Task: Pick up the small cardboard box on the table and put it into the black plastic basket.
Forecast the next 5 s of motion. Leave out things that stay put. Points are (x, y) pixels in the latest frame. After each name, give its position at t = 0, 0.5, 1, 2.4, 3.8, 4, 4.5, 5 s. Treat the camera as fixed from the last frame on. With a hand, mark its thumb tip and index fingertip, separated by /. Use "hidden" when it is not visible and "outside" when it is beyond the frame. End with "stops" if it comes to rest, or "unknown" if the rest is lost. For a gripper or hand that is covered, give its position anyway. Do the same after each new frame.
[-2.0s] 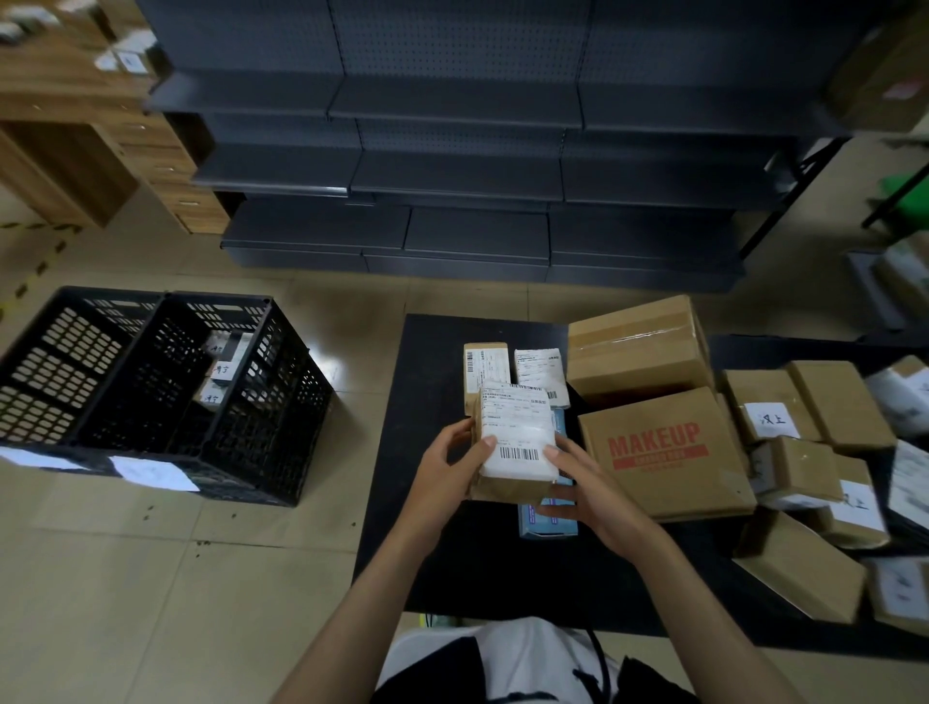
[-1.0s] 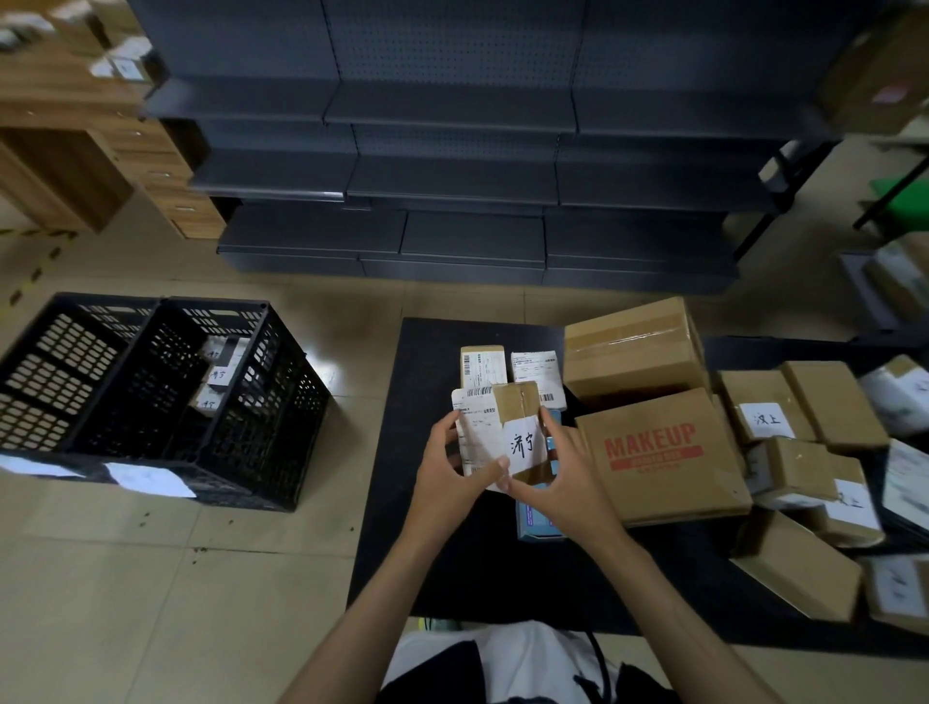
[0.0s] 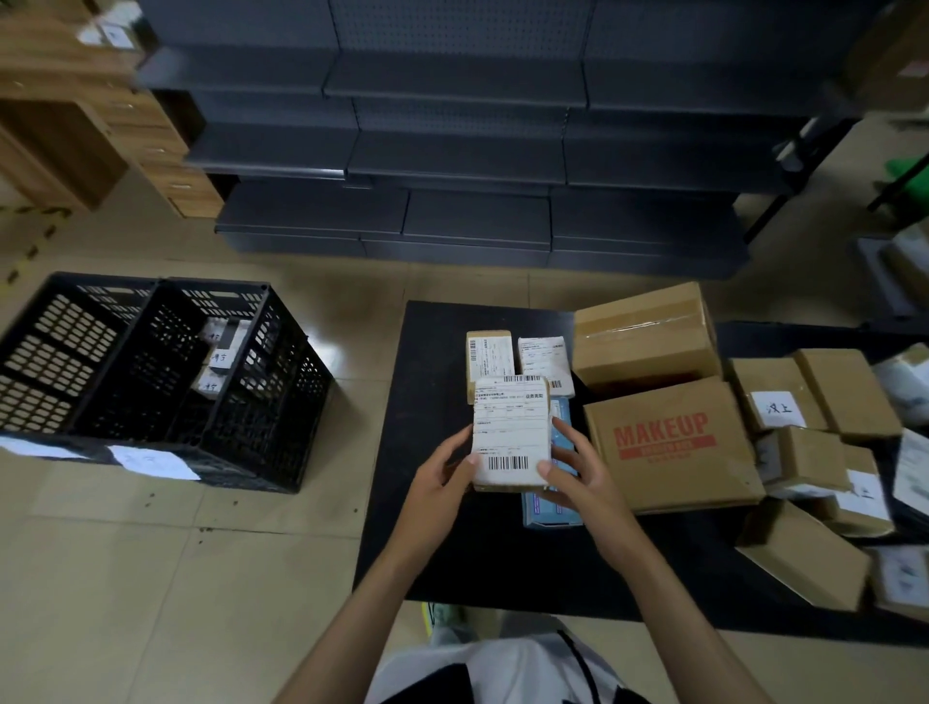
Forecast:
small cardboard box with white shipping label: (512, 433) (402, 453) (101, 528) (130, 366) (225, 403) (231, 406) (242, 406) (248, 409)
left hand: (477, 459)/(477, 428) (376, 494)/(367, 463) (78, 589)/(77, 554) (112, 384)/(116, 378) (211, 418)/(221, 404) (219, 421)/(230, 405) (231, 432)/(241, 405) (241, 436)/(245, 412)
right hand: (535, 465)/(550, 420) (435, 474)/(433, 436) (130, 544)/(151, 500) (162, 370)/(177, 362) (208, 386)/(215, 378) (208, 390)/(214, 380) (204, 401)/(208, 389) (202, 397)/(207, 389)

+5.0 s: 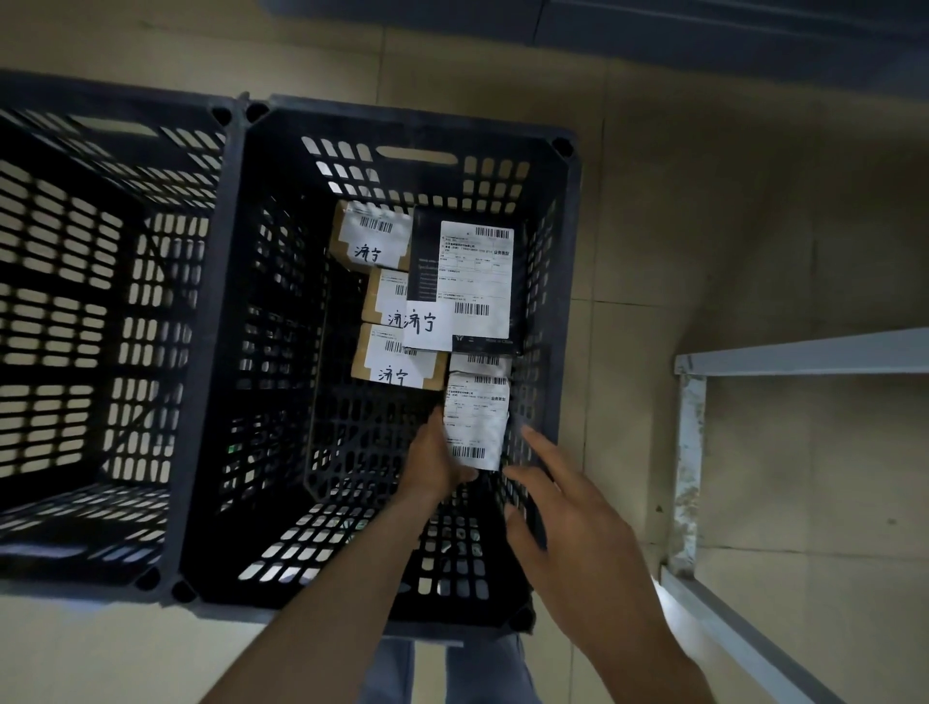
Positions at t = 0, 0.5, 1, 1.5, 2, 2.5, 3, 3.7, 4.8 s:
left hand: (479, 478)/(460, 418) (408, 536)/(407, 474) outside unknown
right hand: (509, 507)/(502, 474) (584, 571)/(568, 520) unknown

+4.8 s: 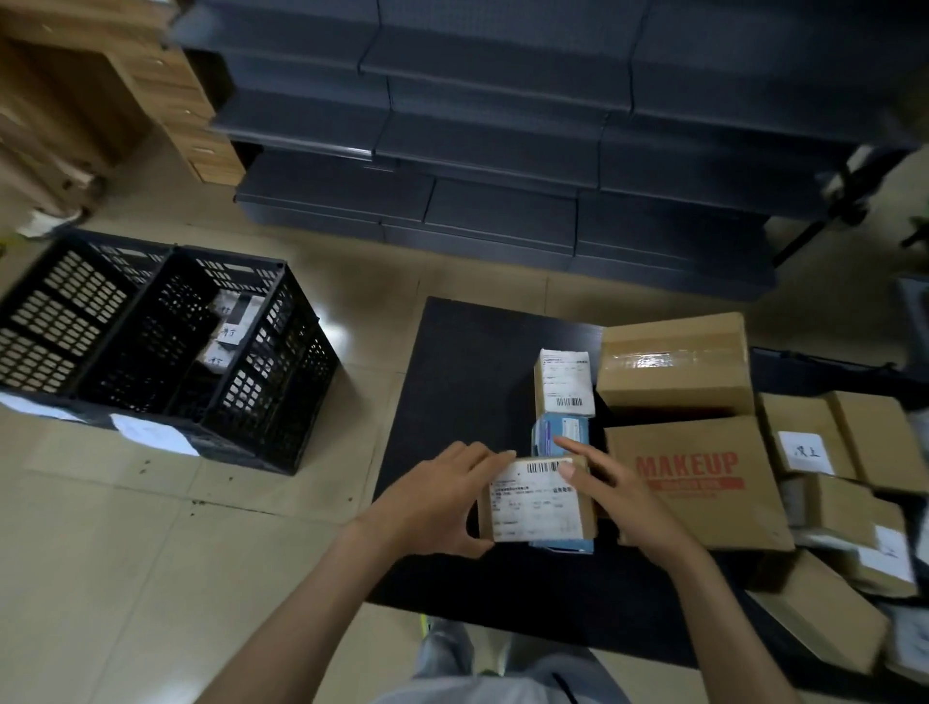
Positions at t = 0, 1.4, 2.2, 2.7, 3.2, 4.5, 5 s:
small cardboard box with barcode and handwritten label: (536, 501) (599, 488) (593, 488) (584, 486) (585, 496) (582, 475) (585, 482)
left hand: (496, 538)/(513, 444) (576, 515)/(562, 422) (567, 474)/(554, 451) (556, 474)/(544, 457) (560, 536)/(538, 441) (546, 523)/(542, 431) (551, 533)/(546, 439)
right hand: (563, 467)/(554, 436) (650, 543)/(645, 456) (655, 499)/(633, 469) (645, 492)/(624, 472) (641, 547)/(641, 461) (626, 541)/(637, 446) (630, 550)/(640, 453)

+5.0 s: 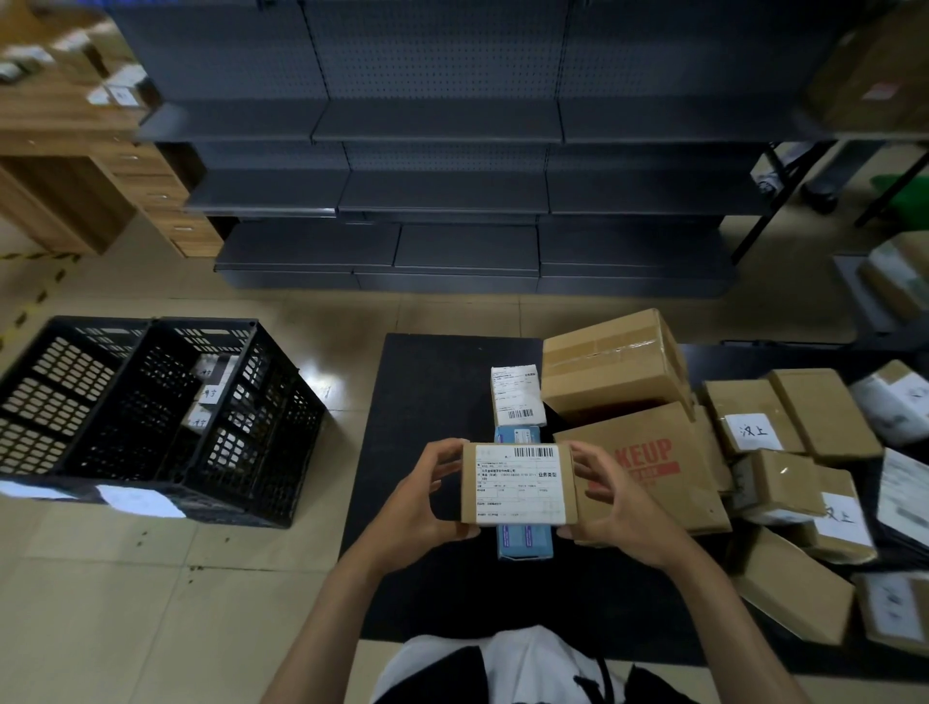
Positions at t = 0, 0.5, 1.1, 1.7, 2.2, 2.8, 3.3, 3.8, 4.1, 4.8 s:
small cardboard box with barcode and handwritten label: (518, 483) (519, 492) (497, 513) (389, 527) (147, 604) outside outside (101, 414) (150, 423) (196, 441)
left hand: (482, 534)/(469, 446) (479, 501)/(462, 444) (454, 518)/(440, 477) (348, 553)/(335, 528) (93, 664)/(97, 648) outside outside (80, 415)/(83, 417) (132, 425)/(133, 423) (187, 448)/(187, 434)
right hand: (556, 540)/(561, 448) (562, 512)/(563, 461) (540, 511)/(534, 490) (459, 500)/(469, 467) (280, 534)/(289, 496) (39, 522)/(65, 486) (56, 417)/(77, 397) (101, 398)/(129, 392) (152, 407)/(171, 397) (199, 423)/(210, 406)

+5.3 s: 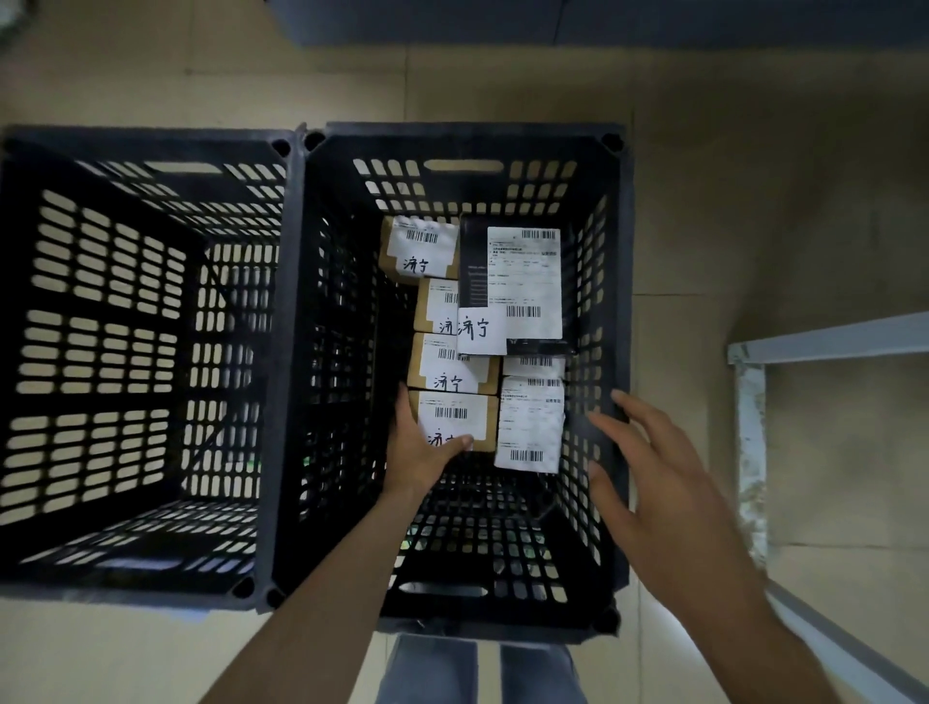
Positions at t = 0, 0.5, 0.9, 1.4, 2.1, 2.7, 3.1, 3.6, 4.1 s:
left hand: (473, 443)/(409, 383) (439, 536)/(406, 458) outside unknown
right hand: (594, 473)/(595, 420) (735, 608)/(695, 521) unknown

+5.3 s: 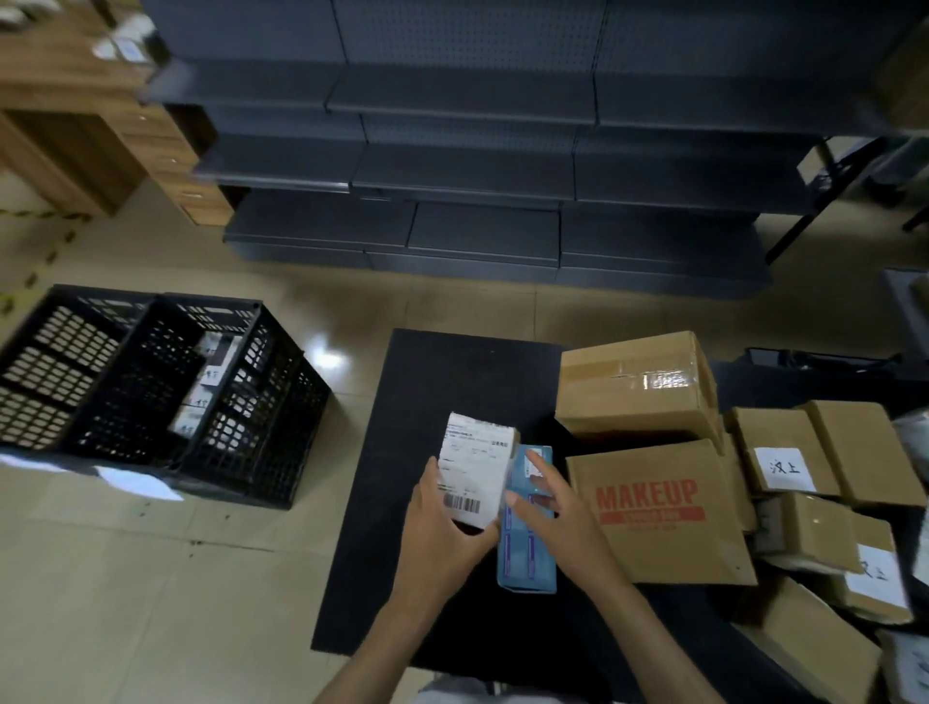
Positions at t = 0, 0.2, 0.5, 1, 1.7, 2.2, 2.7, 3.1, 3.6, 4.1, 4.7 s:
small cardboard box with overhanging white label: (478, 467) (490, 490) (495, 504) (533, 489) (544, 477) (547, 484) (551, 479) (544, 467) (546, 471) (539, 462) (536, 471)
left hand: (509, 515)/(440, 452) (516, 543)/(467, 476) (484, 506)/(470, 457) (511, 505)/(501, 449) (533, 505)/(517, 430) (529, 513)/(515, 437) (541, 517)/(516, 427) (555, 499)/(506, 421) (547, 505)/(510, 428) (538, 488)/(502, 432) (516, 469)/(504, 454)
right hand: (506, 494)/(527, 444) (505, 506)/(536, 450) (512, 535)/(539, 466) (551, 536)/(574, 447) (569, 528)/(584, 442) (571, 532)/(584, 443) (577, 508)/(583, 452) (574, 490)/(588, 445) (577, 494)/(593, 449) (574, 496)/(587, 447) (582, 487)/(576, 450)

